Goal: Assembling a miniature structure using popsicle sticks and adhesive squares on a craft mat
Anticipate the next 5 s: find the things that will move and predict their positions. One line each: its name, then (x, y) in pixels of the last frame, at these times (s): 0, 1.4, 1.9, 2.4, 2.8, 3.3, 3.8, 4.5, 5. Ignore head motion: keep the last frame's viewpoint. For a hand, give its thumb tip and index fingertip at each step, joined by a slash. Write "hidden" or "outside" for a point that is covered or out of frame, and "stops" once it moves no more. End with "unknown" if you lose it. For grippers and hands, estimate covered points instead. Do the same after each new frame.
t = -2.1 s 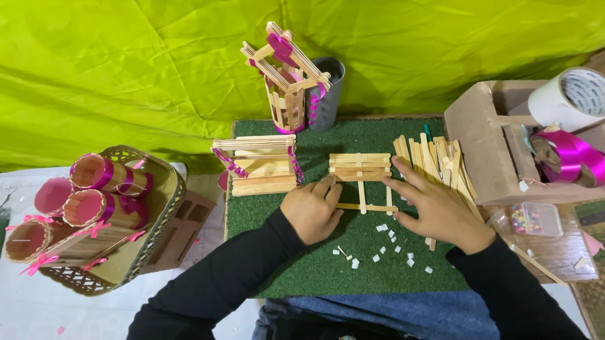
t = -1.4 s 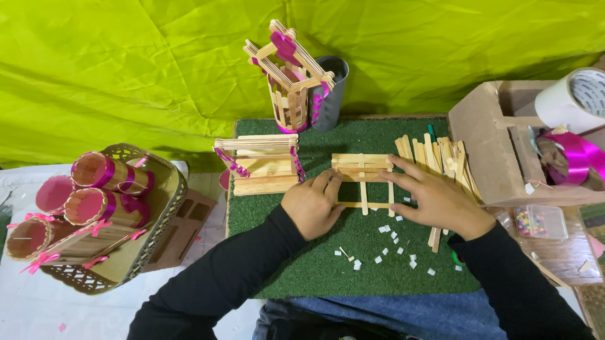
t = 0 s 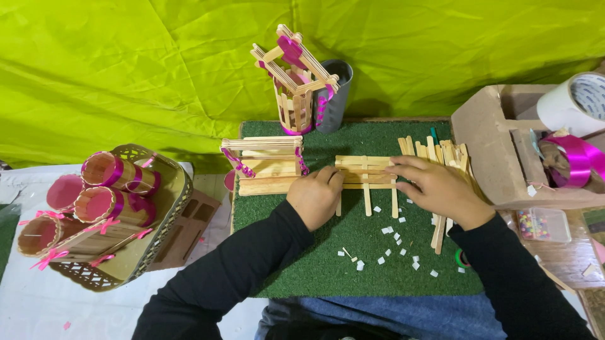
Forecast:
right hand: (400, 187)/(392, 174) (403, 188)/(400, 186) (402, 190)/(401, 187) (393, 190)/(396, 184) (394, 185)/(400, 186) (388, 190)/(385, 161) (388, 189)/(378, 153) stops

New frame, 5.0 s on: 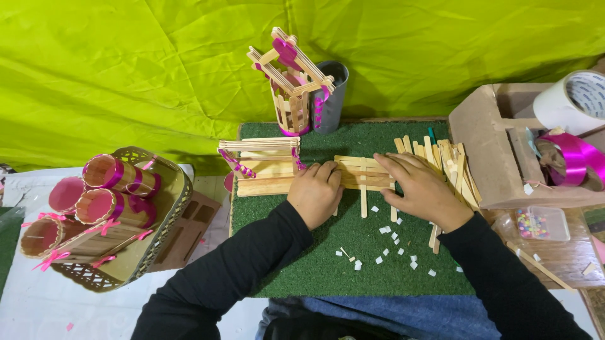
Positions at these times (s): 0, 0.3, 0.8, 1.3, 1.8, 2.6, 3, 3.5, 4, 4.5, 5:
wooden popsicle stick: hidden hidden hidden hidden hidden hidden (389, 194) (375, 213) (370, 222) (368, 204) (368, 197)
left hand: (340, 186)/(338, 170) (340, 186)/(339, 169) (332, 189)/(340, 172) (332, 191)/(339, 176) (334, 190)/(338, 175) (347, 189)/(348, 177) (352, 192)/(349, 181) (356, 218)/(351, 213) (354, 221)/(345, 215) (347, 203)/(342, 199) (343, 199)/(343, 190)
right hand: (386, 190)/(377, 155) (385, 191)/(376, 158) (406, 193)/(401, 181) (404, 206)/(404, 201) (404, 206)/(405, 201) (440, 170)/(448, 168) (409, 196)/(410, 197) (397, 222)/(399, 222) (391, 230)/(389, 228) (394, 209)/(391, 208) (399, 201)/(395, 202)

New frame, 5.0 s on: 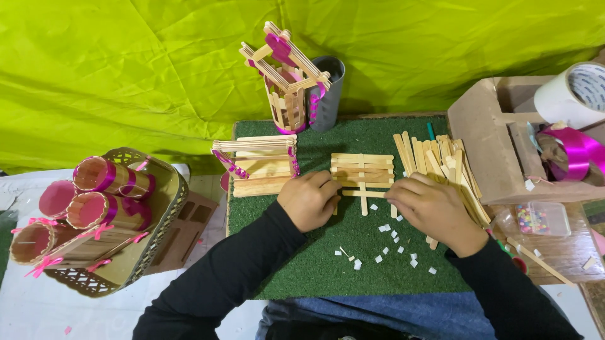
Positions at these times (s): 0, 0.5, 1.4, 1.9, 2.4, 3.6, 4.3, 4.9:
wooden popsicle stick: (363, 194) (363, 221) (362, 213) (363, 214) stops
left hand: (338, 197)/(338, 188) (339, 221)/(338, 207) (339, 221)/(339, 205) (342, 218)/(337, 210) (341, 216)/(336, 210) (344, 215)/(358, 212) stops
right hand: (395, 198)/(391, 198) (394, 221)/(388, 223) (389, 212)/(383, 214) (385, 214)/(383, 215) (401, 214)/(395, 217) (390, 208)/(394, 189) (389, 204)/(393, 185) (387, 205)/(392, 192)

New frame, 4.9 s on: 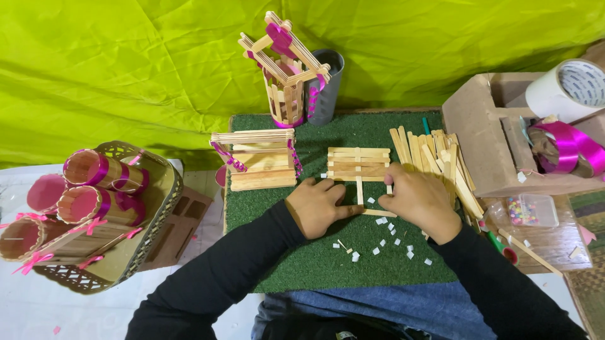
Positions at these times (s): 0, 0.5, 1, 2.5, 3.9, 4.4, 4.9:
wooden popsicle stick: (366, 211) (365, 210) (365, 209) (362, 207) (359, 185) stops
left hand: (341, 210)/(359, 207) (343, 211)/(357, 206) (344, 208)/(358, 203) (344, 216)/(350, 157) (345, 192)/(344, 152) (344, 189)/(343, 152) (342, 188)/(342, 150)
right hand: (386, 199)/(391, 187) (385, 197)/(391, 186) (385, 198)/(391, 184) (375, 214)/(367, 155) (372, 192)/(369, 153) (371, 189)/(369, 152) (380, 188)/(371, 147)

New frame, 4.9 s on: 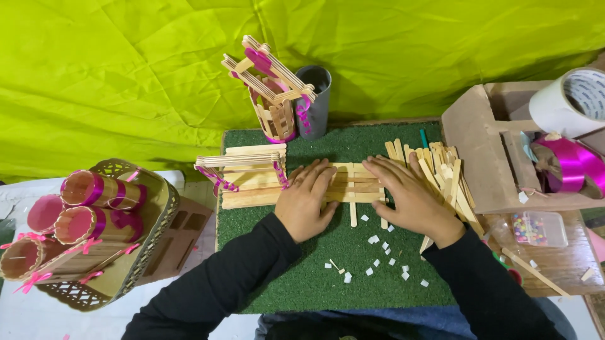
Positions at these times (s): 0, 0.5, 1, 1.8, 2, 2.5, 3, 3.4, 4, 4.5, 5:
left hand: (335, 204)/(334, 167) (320, 199)/(324, 188) (313, 198)/(321, 194) (318, 201)/(322, 194) (318, 202)/(321, 194) (318, 202)/(321, 195) (325, 201)/(329, 184) (349, 244)/(334, 179) (349, 231)/(336, 177) (339, 211)/(341, 200) (338, 206)/(345, 205)
right hand: (375, 203)/(365, 162) (394, 193)/(392, 189) (397, 200)/(399, 199) (393, 203)/(397, 204) (393, 203)/(397, 204) (392, 202)/(395, 202) (355, 214)/(353, 168) (353, 221)/(355, 171) (366, 195)/(363, 160) (357, 201)/(352, 177) (358, 200)/(353, 177)

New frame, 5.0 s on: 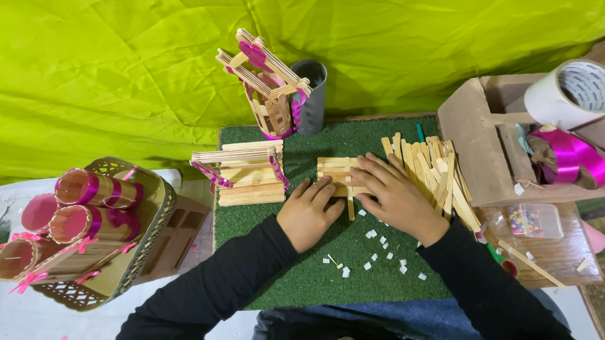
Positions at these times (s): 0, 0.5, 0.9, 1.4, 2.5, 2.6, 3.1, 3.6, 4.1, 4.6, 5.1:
wooden popsicle stick: hidden hidden hidden hidden hidden hidden (386, 195) (385, 204) (388, 205) (386, 207) (378, 224)
left hand: (336, 202)/(343, 201) (339, 202)/(342, 197) (338, 203)/(341, 197) (340, 219)/(345, 212) (334, 212)/(335, 212) (332, 210)/(335, 211) (322, 198)/(325, 200) (324, 205)/(324, 199) (323, 207)/(327, 196) stops
right hand: (356, 196)/(351, 173) (356, 195)/(352, 172) (360, 191)/(355, 169) (435, 169)/(434, 164) (429, 184)/(436, 173) (427, 186)/(434, 173) (400, 202)/(394, 197) (406, 207)/(394, 202) (405, 208)/(396, 205) (396, 214)/(389, 207) (393, 228)/(383, 220)

